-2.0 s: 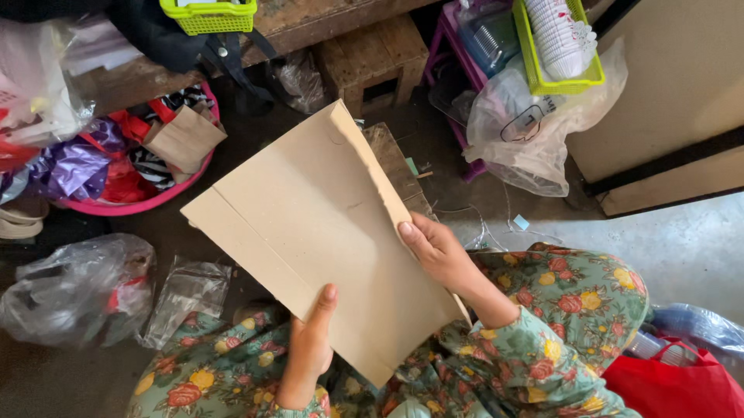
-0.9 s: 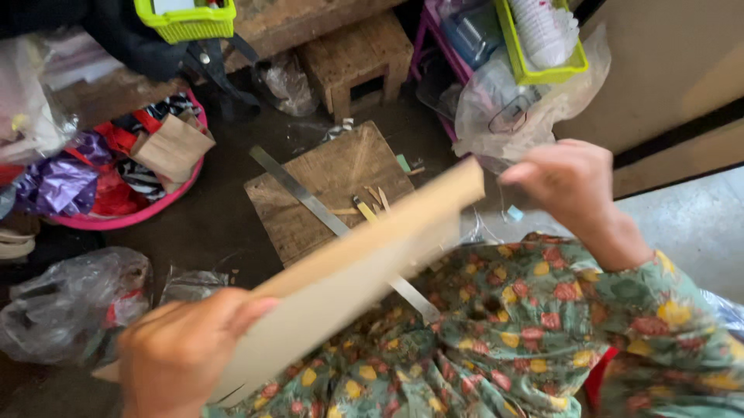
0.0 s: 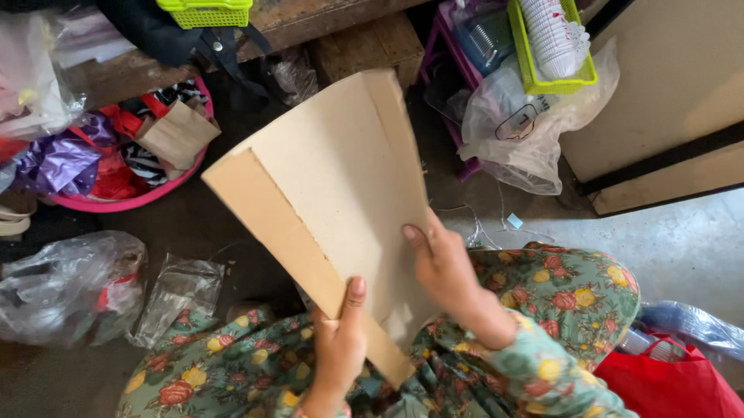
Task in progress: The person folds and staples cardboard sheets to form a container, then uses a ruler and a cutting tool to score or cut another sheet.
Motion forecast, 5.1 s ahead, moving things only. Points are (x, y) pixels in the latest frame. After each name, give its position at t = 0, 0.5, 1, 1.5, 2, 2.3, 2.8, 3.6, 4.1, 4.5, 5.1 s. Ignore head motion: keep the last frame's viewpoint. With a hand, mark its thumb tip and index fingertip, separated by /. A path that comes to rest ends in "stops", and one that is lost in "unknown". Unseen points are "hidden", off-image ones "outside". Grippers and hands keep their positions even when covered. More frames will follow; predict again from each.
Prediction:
tan cardboard box sheet: (337, 215) (328, 240) (376, 313) (376, 342) (350, 327) (380, 217) (356, 269) (363, 300) (369, 299) (397, 314) (391, 338)
left hand: (358, 283)/(368, 290) (352, 295)/(353, 277) (380, 288)/(372, 231) (362, 316)/(300, 334) (307, 311)/(242, 338) (275, 286)/(268, 307) (279, 255)/(275, 237) (288, 276)/(279, 249) (306, 277)/(308, 255) (319, 275)/(333, 277) (313, 264)/(323, 244)
right hand: (410, 230)/(404, 205) (410, 241)/(403, 259) (365, 284)/(387, 269) (425, 301)/(468, 288) (519, 212)/(523, 248) (505, 225)/(470, 165) (430, 216)/(419, 200) (453, 222)/(424, 233) (422, 225)/(426, 137) (395, 248)/(400, 226) (397, 268)/(391, 255)

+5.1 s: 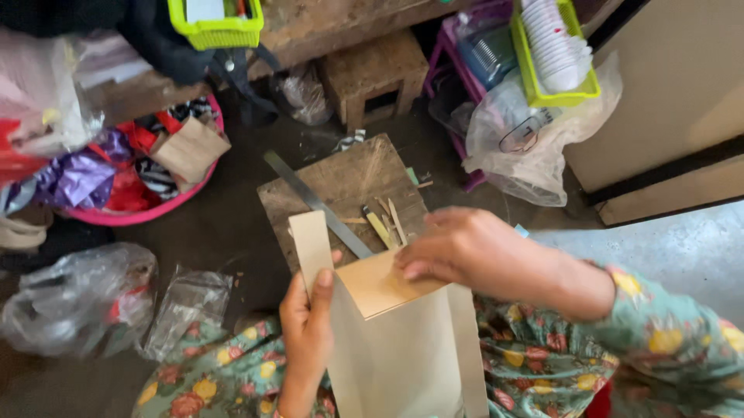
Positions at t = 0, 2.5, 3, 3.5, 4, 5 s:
tan cardboard box sheet: (401, 348) (374, 257) (384, 283) (386, 303) (382, 314) (376, 315)
right hand: (407, 278)/(401, 265) (461, 203)/(468, 175) (447, 213)/(457, 140) (451, 228)/(446, 215) (467, 245)/(454, 250) (465, 246)/(455, 254)

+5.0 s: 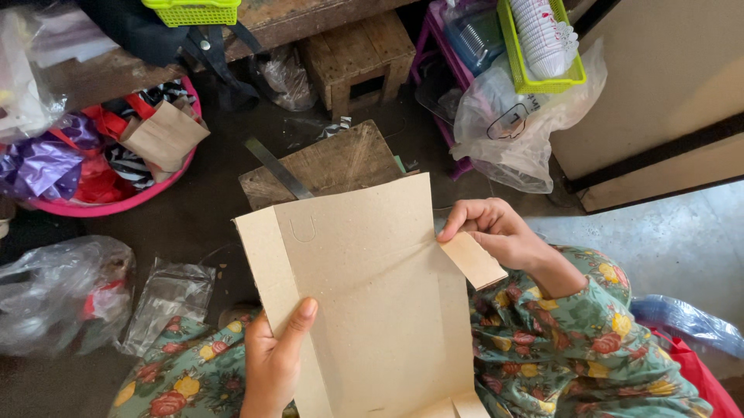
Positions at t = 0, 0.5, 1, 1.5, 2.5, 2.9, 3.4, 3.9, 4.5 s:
tan cardboard box sheet: (366, 304) (371, 307) (365, 312) (387, 327) (386, 361) (387, 367) (392, 343) (366, 249) (403, 257)
left hand: (311, 305)/(317, 288) (323, 316)/(301, 352) (322, 318)/(306, 353) (342, 299)/(317, 335) (372, 311)/(376, 296) (371, 321)/(378, 305) (370, 323)/(367, 290) (326, 253)/(343, 238) (324, 249)/(322, 241)
right hand: (456, 234)/(446, 242) (466, 261)/(449, 274) (436, 262)/(453, 262) (416, 277)/(443, 257) (387, 308)/(404, 288) (393, 303)/(350, 292) (369, 268)/(374, 261) (337, 289)/(356, 258) (411, 235)/(405, 235)

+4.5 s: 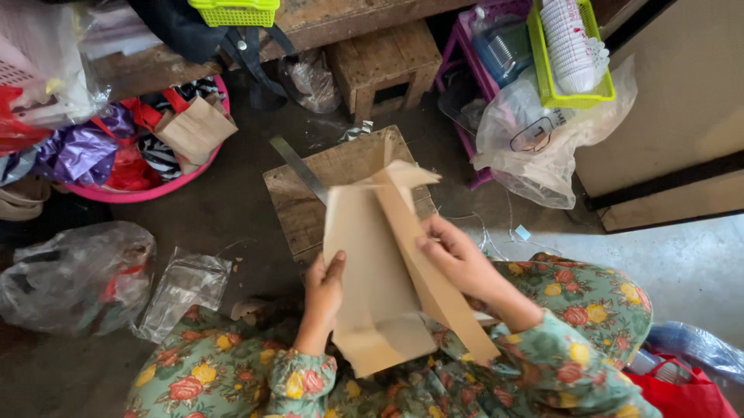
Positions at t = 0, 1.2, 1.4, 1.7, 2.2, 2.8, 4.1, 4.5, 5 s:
tan cardboard box sheet: (421, 261) (421, 308) (415, 312) (412, 320) (406, 324) (384, 301) (378, 293) stops
tan cardboard box sheet: (366, 273) (332, 177) stops
left hand: (342, 247)/(340, 240) (351, 230)/(344, 208) (348, 251)/(344, 233) (337, 263)/(335, 252) (339, 259)/(344, 252) (328, 224)/(314, 220) (327, 232)/(330, 221) (333, 235)/(335, 229) (333, 234)/(335, 227)
right hand: (430, 239)/(424, 240) (435, 202)/(433, 188) (429, 220)/(430, 224) (424, 230)/(422, 235) (452, 234)/(451, 236) (395, 212)/(401, 205) (376, 222)/(374, 210) (374, 223)/(373, 215) (370, 217)/(365, 216)

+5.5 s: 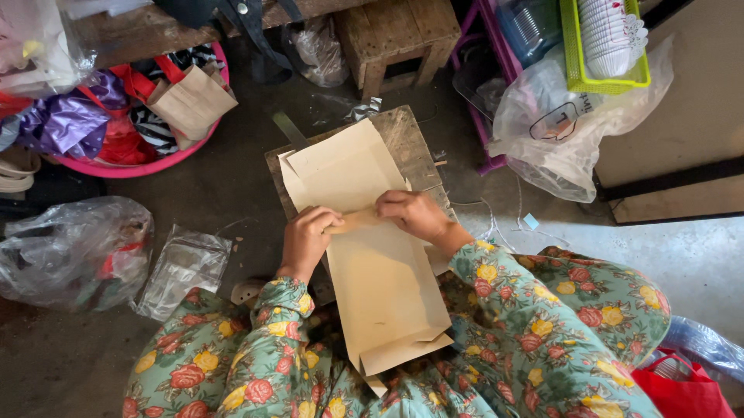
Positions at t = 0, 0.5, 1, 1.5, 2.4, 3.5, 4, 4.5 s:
tan cardboard box sheet: (386, 290) (387, 290) (386, 288) (399, 287) (400, 262) hidden (226, 46) (360, 125)
left hand: (334, 224)/(340, 227) (349, 232)/(337, 228) (342, 224)/(334, 215) (349, 210)/(362, 202) (308, 200)/(333, 166) unknown
right hand: (381, 211)/(380, 218) (377, 227)/(378, 214) (375, 212)/(375, 208) (366, 199)/(366, 192) (433, 129)/(392, 132) unknown

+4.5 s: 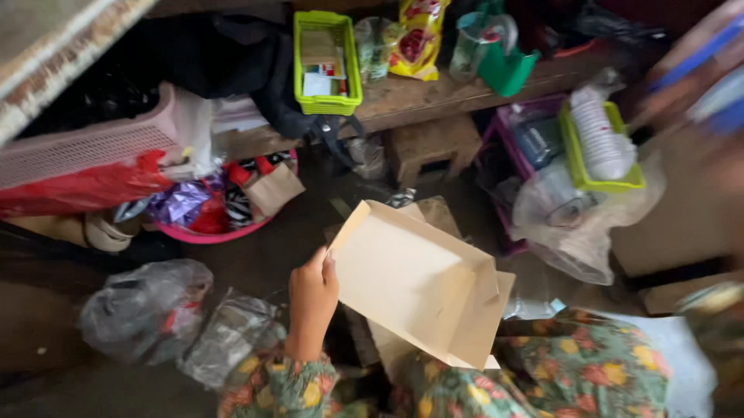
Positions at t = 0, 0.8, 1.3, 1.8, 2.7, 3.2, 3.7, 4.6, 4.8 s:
tan cardboard box sheet: (413, 284) outside outside outside (595, 417) outside outside (608, 385) (498, 386)
blue stapler: (703, 72) (547, 313) (572, 334) (612, 358) (671, 284) (616, 303) (624, 293) (554, 311) (538, 281)
left hand: (330, 257)/(328, 249) (459, 378)/(462, 349) (480, 379)/(499, 348) (535, 376)/(558, 360) (518, 329)/(527, 327) (522, 320)/(530, 322) (522, 347)/(531, 300) (517, 356)/(491, 277) (410, 336)/(387, 279)
right hand: outside (534, 301)/(499, 309) (553, 342)/(565, 336) (587, 362)/(589, 352) (682, 256)/(647, 265) (598, 283)/(582, 293) (606, 274)/(594, 282) (529, 294)/(520, 316) (544, 245)/(512, 262)

